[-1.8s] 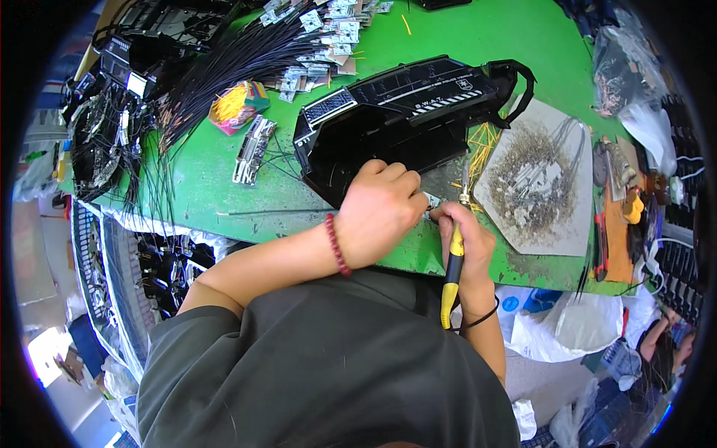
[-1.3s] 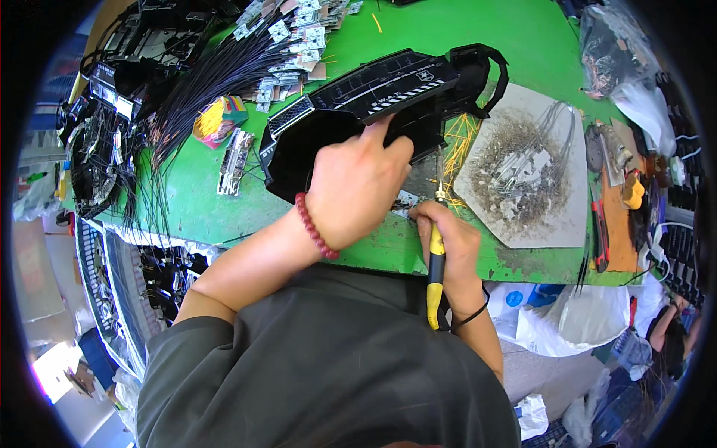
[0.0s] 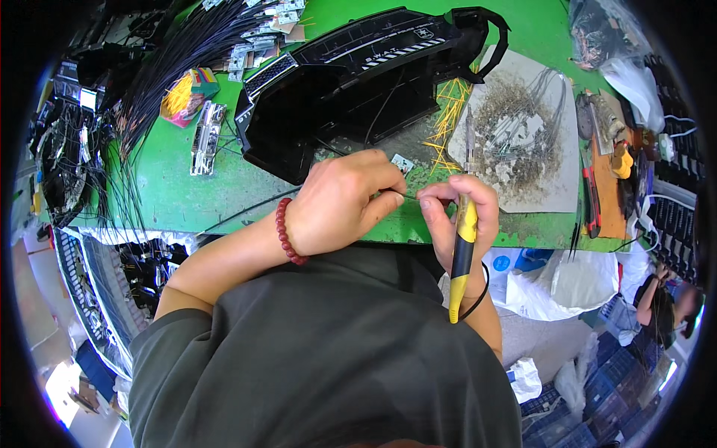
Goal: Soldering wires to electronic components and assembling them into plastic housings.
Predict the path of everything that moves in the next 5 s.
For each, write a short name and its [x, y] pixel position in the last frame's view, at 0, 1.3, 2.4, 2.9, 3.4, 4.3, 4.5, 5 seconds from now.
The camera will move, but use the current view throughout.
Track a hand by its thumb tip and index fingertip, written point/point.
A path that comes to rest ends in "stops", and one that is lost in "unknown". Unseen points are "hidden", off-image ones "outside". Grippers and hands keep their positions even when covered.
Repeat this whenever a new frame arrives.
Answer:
yellow and black soldering iron: [466, 224] [472, 218] [467, 226] [460, 228] [524, 227] [514, 234] [489, 244] [474, 246]
left hand: [395, 201]/[393, 193] [406, 210]/[397, 211] [400, 211]/[396, 206] [393, 209]/[394, 205] [388, 183]/[389, 178] stops
right hand: [422, 202]/[452, 178] [421, 217]/[455, 178] [417, 214]/[451, 184] [417, 210]/[445, 187] [518, 216]/[514, 175] [504, 220]/[509, 214] [472, 227]/[481, 218] [450, 229]/[462, 221]

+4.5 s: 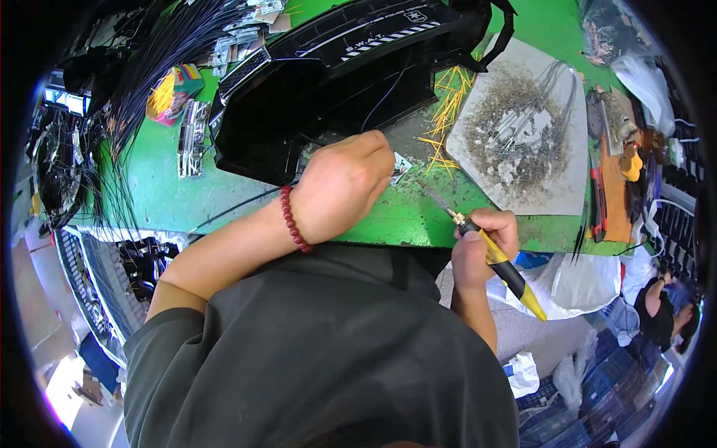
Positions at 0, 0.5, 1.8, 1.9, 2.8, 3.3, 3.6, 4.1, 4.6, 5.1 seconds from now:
yellow and black soldering iron: [487, 249] [471, 250] [465, 249] [464, 247] [464, 251] [469, 236] [473, 238] [426, 213] [534, 198] [447, 230]
black plastic toy car housing: [342, 81] [342, 81] [342, 81] [342, 81] [342, 81] [342, 81] [342, 81] [342, 81] [325, 48] [355, 60]
small circuit board with black cable: [399, 167] [398, 167] [401, 167] [401, 167] [400, 167] [399, 169] [397, 171] [371, 196] [484, 153] [418, 186]
chrome light bar with black wires: [193, 138] [193, 138] [193, 138] [193, 138] [193, 138] [193, 138] [193, 138] [193, 138] [178, 64] outside
right hand: [469, 231]/[480, 220] [446, 232]/[459, 222] [437, 232]/[453, 221] [436, 230]/[453, 220] [437, 233]/[455, 222] [438, 220]/[462, 204] [437, 211]/[452, 195] [384, 189]/[405, 174] [490, 157]/[544, 143] [430, 183]/[430, 177]

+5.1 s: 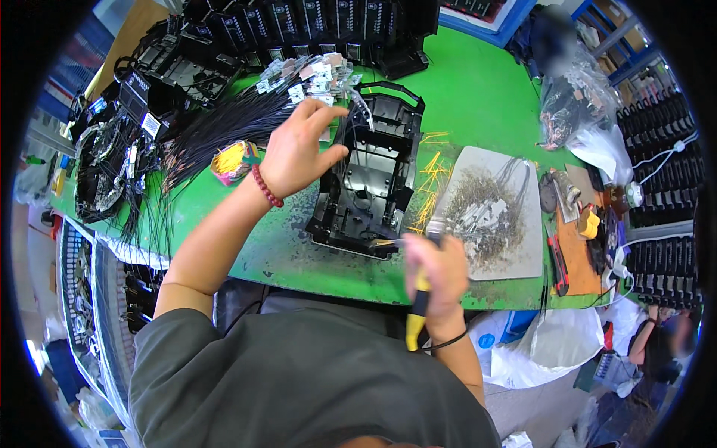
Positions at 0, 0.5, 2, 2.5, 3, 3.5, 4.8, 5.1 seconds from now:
yellow and black soldering iron: [425, 278] [424, 271] [368, 214] [348, 219] [370, 230] [391, 273] [428, 272] [426, 272]
black plastic toy car housing: [370, 170] [377, 175] [142, 359] [153, 353] [159, 353] hidden hidden hidden
small circuit board with black cable: [406, 243] hidden [111, 336] hidden hidden hidden hidden hidden
chrome light bar with black wires: [360, 109] [375, 111] [177, 365] [185, 361] [191, 359] hidden hidden hidden
left hand: [338, 147]/[344, 112] [347, 161]/[339, 152] [154, 375]/[156, 377] [161, 369]/[162, 373] [173, 376]/[172, 381] [135, 331]/[130, 334] [297, 104]/[293, 93] [294, 103]/[293, 88]
right hand: [414, 251]/[413, 243] [403, 243]/[419, 230] [336, 200]/[343, 173] [321, 209]/[328, 182] [344, 218]/[348, 193] [366, 260]/[371, 236] [405, 263]/[409, 246] [403, 262]/[407, 245]

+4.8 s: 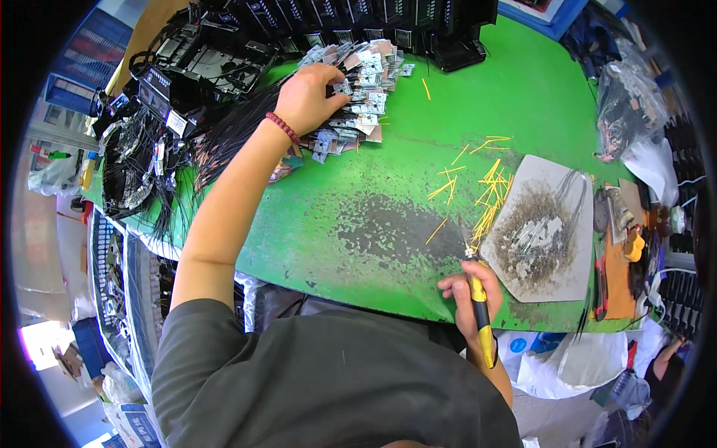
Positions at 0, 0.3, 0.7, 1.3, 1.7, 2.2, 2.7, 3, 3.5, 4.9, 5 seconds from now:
yellow and black soldering iron: [478, 295] [476, 294] [483, 298] [444, 281] [494, 301] [558, 321] [547, 306] [551, 309] [486, 320] [511, 324] [516, 328]
small circuit board with black cable: [341, 87] [338, 84] [372, 130] [424, 271] [434, 270] stops
left hand: [343, 96]/[337, 83] [340, 94]/[337, 77] [373, 141]/[386, 114] [348, 254]/[346, 249] [276, 161]/[274, 156] [264, 152]/[263, 150] [249, 133]/[247, 129] [322, 192]/[326, 186] [411, 276]/[410, 273] [434, 235]/[430, 230] [436, 233]/[432, 229]
right hand: [456, 283]/[463, 264] [454, 281]/[461, 263] [460, 285]/[472, 265] [424, 270]/[434, 250] [474, 283]/[487, 265] [559, 311]/[558, 287] [541, 290]/[545, 282] [544, 295]/[549, 288] [475, 315]/[479, 304] [505, 318]/[511, 306] [508, 319]/[512, 308]

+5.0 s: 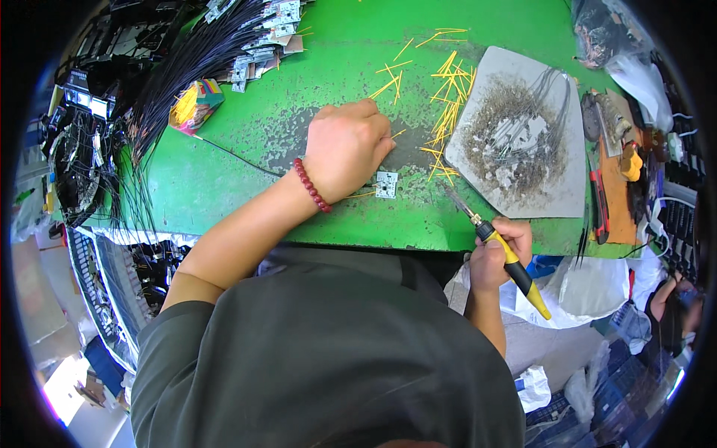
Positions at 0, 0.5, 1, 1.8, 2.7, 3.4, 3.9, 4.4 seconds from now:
yellow and black soldering iron: [504, 251] [558, 250] [501, 244] [458, 249] [420, 226] [435, 205] [454, 207] [603, 210]
chrome light bar with black wires: hidden hidden hidden hidden hidden [105, 137] [58, 158] hidden
short yellow wire: [395, 136] [397, 136] [374, 184] [373, 196] [363, 199] [356, 202] stops
left hand: [386, 143]/[379, 138] [383, 135]/[379, 130] [365, 188]/[363, 180] [361, 197]/[358, 196] [339, 187]/[331, 177] [114, 141]/[102, 142] [59, 176]/[58, 173] [367, 39]/outside
right hand: [493, 240]/[497, 226] [557, 238]/[556, 230] [492, 233]/[495, 219] [437, 239]/[445, 227] [395, 205]/[393, 186] [414, 198]/[420, 161] [433, 190]/[437, 158] [506, 122]/[600, 106]

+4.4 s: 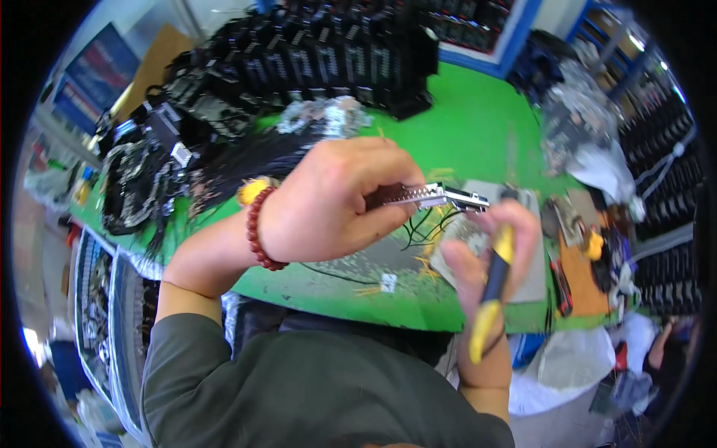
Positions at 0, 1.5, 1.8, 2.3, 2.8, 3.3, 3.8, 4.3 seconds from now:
yellow and black soldering iron: [499, 263] [435, 287] [438, 292] [455, 293] [434, 293] [435, 296] [436, 298] [435, 307]
chrome light bar with black wires: [437, 197] [298, 205] [290, 214] stops
left hand: [401, 206]/[411, 194] [323, 245]/[330, 224] [394, 281]/[398, 275] [382, 272]/[383, 268] [393, 281]/[395, 273] [392, 285]/[392, 280] stops
right hand: [448, 234]/[493, 218] [420, 274]/[421, 264] [413, 283]/[425, 269] [433, 279]/[447, 263] [410, 284]/[420, 268] [413, 286]/[422, 274] [411, 287]/[423, 274] [412, 293]/[423, 282]

